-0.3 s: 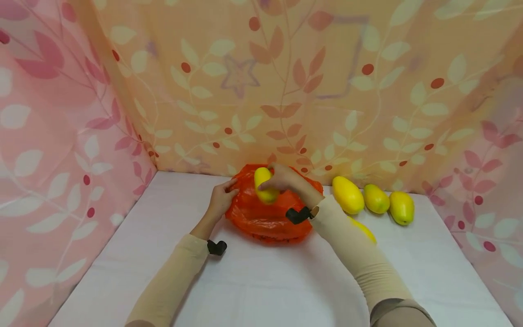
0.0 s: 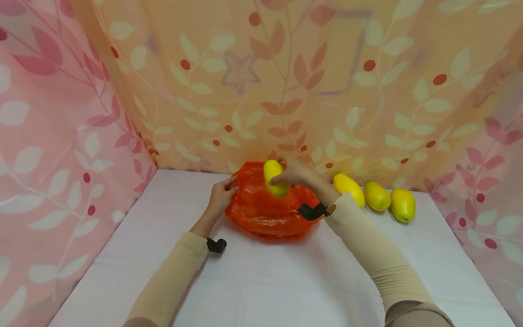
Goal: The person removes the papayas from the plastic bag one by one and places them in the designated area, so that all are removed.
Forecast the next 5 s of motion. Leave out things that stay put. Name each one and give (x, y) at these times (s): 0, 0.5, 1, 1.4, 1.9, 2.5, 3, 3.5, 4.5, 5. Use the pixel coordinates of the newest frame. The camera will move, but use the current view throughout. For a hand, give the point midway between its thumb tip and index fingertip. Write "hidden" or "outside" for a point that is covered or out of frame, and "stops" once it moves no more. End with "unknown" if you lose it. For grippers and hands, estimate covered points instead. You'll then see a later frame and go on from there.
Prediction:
yellow papaya: (276, 179) (300, 178) (320, 179) (334, 181) (348, 187) (355, 194) (365, 198) (375, 203) (388, 222) (388, 228)
right hand: (272, 173) (296, 169) (318, 171) (332, 173) (347, 178) (355, 185) (363, 188) (373, 194) (388, 214) (386, 221)

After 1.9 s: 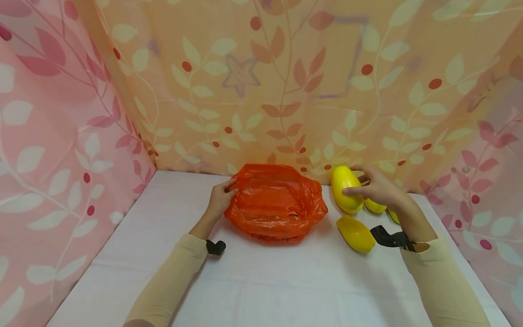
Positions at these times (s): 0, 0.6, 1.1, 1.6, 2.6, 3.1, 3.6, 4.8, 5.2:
yellow papaya: (346, 188) (354, 195) (363, 198) (373, 203) (385, 223) (386, 228) stops
right hand: (345, 179) (353, 186) (361, 189) (371, 195) (385, 215) (384, 221) stops

